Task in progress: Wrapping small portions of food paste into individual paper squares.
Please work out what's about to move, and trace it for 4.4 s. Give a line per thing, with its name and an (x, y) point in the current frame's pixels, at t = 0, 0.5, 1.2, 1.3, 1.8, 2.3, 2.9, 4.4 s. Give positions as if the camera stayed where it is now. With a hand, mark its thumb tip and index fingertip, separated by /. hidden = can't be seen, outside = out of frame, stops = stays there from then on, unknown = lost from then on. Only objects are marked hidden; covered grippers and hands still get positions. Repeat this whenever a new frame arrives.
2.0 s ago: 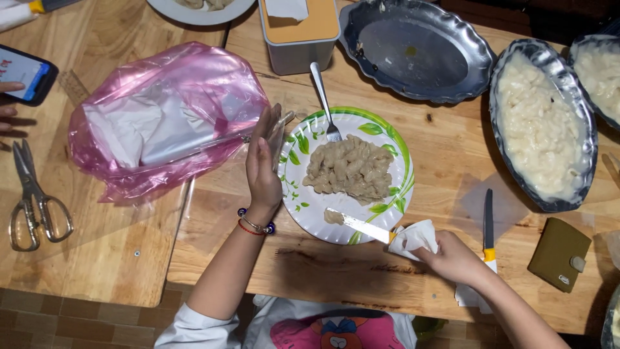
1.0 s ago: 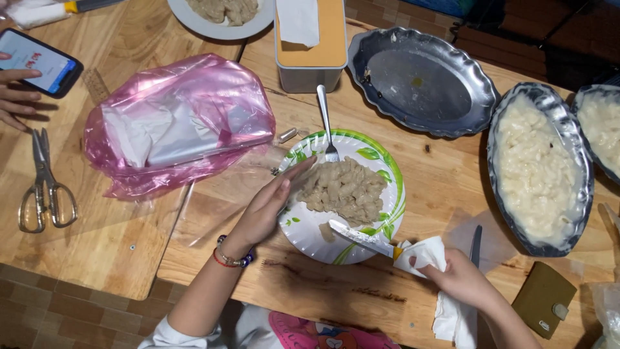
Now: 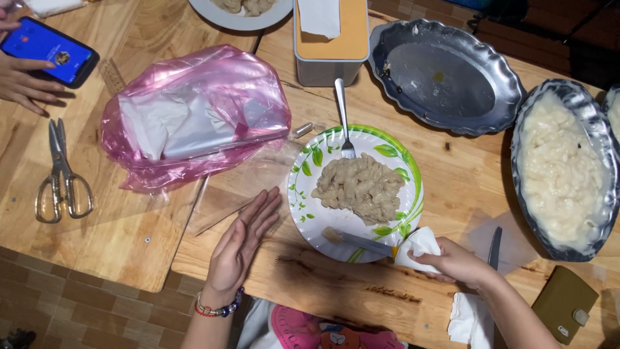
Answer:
yellow-handled knife wrapped in tissue: (391, 251) (407, 244) (393, 256) (395, 249) (399, 241) (399, 242) (397, 239) (377, 249)
small portion of beige paste: (332, 235) (333, 233) (334, 228) (337, 219) (331, 214) (333, 222) (333, 225) (322, 225)
left hand: (242, 221)/(266, 193) (248, 215)/(271, 188) (231, 230)/(257, 202) (229, 231)/(255, 203) (226, 233)/(252, 205) (227, 231)/(254, 203) (246, 229)/(271, 204) (264, 252)/(276, 221)
right hand: (409, 257)/(422, 264) (441, 262)/(453, 274) (413, 263)/(427, 279) (414, 256)/(428, 268) (431, 266)/(429, 260) (463, 267)/(421, 242) (426, 250)/(432, 260) (398, 258)/(409, 269)

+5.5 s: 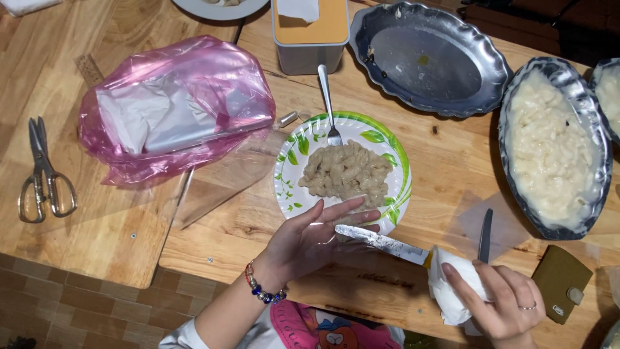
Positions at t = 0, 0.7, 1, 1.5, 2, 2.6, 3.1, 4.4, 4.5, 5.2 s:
yellow-handled knife wrapped in tissue: (420, 257) (487, 234) (445, 211) (427, 198) stops
small portion of beige paste: hidden (322, 214) (307, 216) (350, 273) outside outside outside outside outside (389, 322)
clear square wrapper: (327, 236) (323, 220) (309, 223) (351, 282) outside outside outside outside outside (386, 320)
left hand: (325, 201)/(365, 202) (295, 198)/(330, 186) (279, 205)/(312, 187) (326, 254)/(361, 239) (342, 343)/(377, 329) (356, 347)/(391, 343) outside/(383, 334) outside/(383, 339) outside/(385, 337) (389, 320)/(394, 304)
right hand: (461, 268)/(449, 266) (498, 261)/(513, 234) (476, 221)/(473, 219) (463, 187)/(473, 169) outside outside (392, 345)/outside (390, 346)/(389, 348) (390, 348)/outside (399, 317)/(399, 313)

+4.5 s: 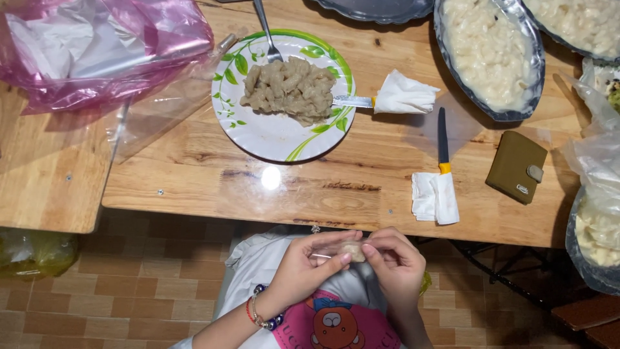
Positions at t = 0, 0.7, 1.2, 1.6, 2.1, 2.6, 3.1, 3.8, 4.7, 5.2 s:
small portion of beige paste: (354, 252) (357, 215) (363, 123) (354, 143) (357, 148) (356, 149) (355, 145) stops
clear square wrapper: (349, 251) (354, 214) (360, 122) (349, 143) (350, 147) (353, 149) (353, 145) (356, 139) stops
left hand: (352, 260)/(357, 234) (356, 209)/(359, 196) (361, 120)/(367, 104) (352, 130)/(360, 133) (354, 135)/(357, 141) (357, 141)/(357, 138) (354, 140)/(357, 139) (350, 135)/(355, 131) stops
right hand: (364, 244)/(365, 250) (367, 208)/(367, 206) (370, 120)/(368, 120) (362, 144)/(362, 145) (365, 147)/(363, 146) (357, 151)/(362, 151) (355, 143)/(362, 145) (394, 128)/(367, 131) (363, 131)/(360, 139) (360, 135)/(361, 140)

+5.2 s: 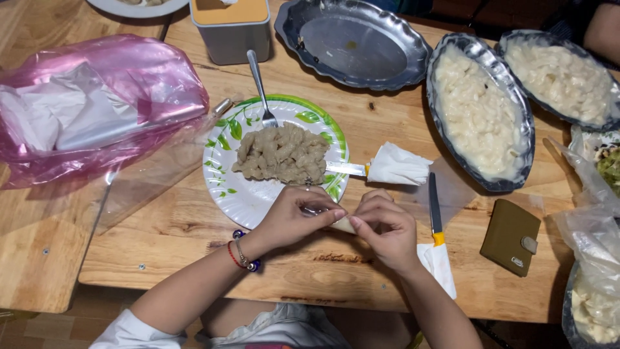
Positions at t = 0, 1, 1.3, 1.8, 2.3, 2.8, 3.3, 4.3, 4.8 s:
small portion of beige paste: (343, 224) (362, 209) (358, 208) (352, 214) (354, 213) (354, 216) (354, 217) (357, 215) (351, 210)
clear square wrapper: (341, 222) (361, 207) (355, 207) (350, 213) (352, 212) (353, 215) (352, 216) (356, 214) (351, 210)
left hand: (341, 216)/(346, 211) (359, 199)/(360, 194) (347, 196)/(349, 191) (347, 206)/(349, 200) (349, 203)/(353, 200) (351, 203)/(356, 201) (350, 209)/(352, 203) (351, 213)/(355, 206) (347, 205)/(352, 200)
right hand: (348, 218)/(350, 223) (384, 195)/(366, 202) (385, 202)/(395, 199) (356, 221)/(355, 214) (374, 208)/(360, 212) (368, 216)/(364, 216) (368, 221)/(360, 218) (361, 212)/(363, 214) (359, 219)/(358, 209)

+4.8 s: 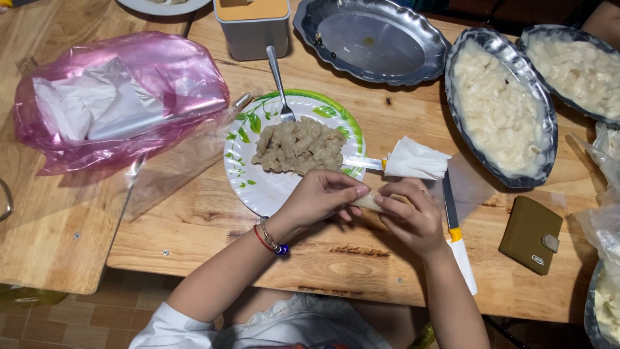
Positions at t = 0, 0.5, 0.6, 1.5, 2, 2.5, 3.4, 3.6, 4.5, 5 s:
clear square wrapper: (368, 201) (372, 199) (374, 198) (375, 197) (373, 196) (376, 202) (374, 209) (378, 210) (374, 206) (369, 202)
left hand: (364, 196)/(369, 191) (366, 184)/(376, 185) (367, 187)/(375, 187) (372, 193)/(374, 186) (367, 188)/(373, 189) (370, 192)/(375, 190) (365, 195)/(375, 197) (363, 190)/(372, 196) (362, 186)/(376, 189) (374, 219)/(379, 192)
right hand: (376, 210)/(375, 199) (374, 206)/(382, 198) (376, 203)/(384, 196) (377, 198)/(387, 196) (423, 202)/(416, 179) (403, 200)/(389, 215) (400, 208)/(385, 218) (422, 223)/(393, 215) (384, 211)/(392, 210) (390, 203)/(399, 208)

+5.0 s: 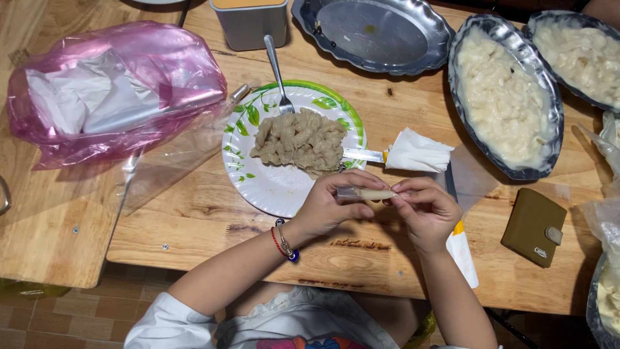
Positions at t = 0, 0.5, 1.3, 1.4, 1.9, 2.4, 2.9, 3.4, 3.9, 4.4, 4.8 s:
small portion of beige paste: (376, 195) (373, 190) (373, 195) (374, 196) (381, 199) (378, 203) (376, 195) (378, 193) (376, 198) (379, 202) (381, 207)
clear square wrapper: (370, 195) (373, 190) (370, 194) (371, 195) (376, 197) (378, 203) (376, 195) (378, 193) (376, 198) (379, 202) (381, 207)
left hand: (375, 212)/(380, 185) (364, 178)/(371, 177) (365, 181)/(368, 183) (365, 179)/(367, 184) (372, 201)/(391, 181) (359, 191)/(382, 185) (357, 187)/(376, 178) (358, 185)/(370, 177) (360, 182)/(372, 178) (362, 186)/(372, 180) (371, 191)/(378, 190)
right hand: (392, 196)/(401, 201) (384, 196)/(399, 190) (398, 189)/(387, 207) (398, 193)/(387, 208) (409, 195)/(397, 212) (401, 207)/(401, 193) (392, 199)/(387, 191) (398, 197)/(390, 191) (412, 216)/(378, 195) (408, 198)/(385, 216) (409, 208)/(388, 220)

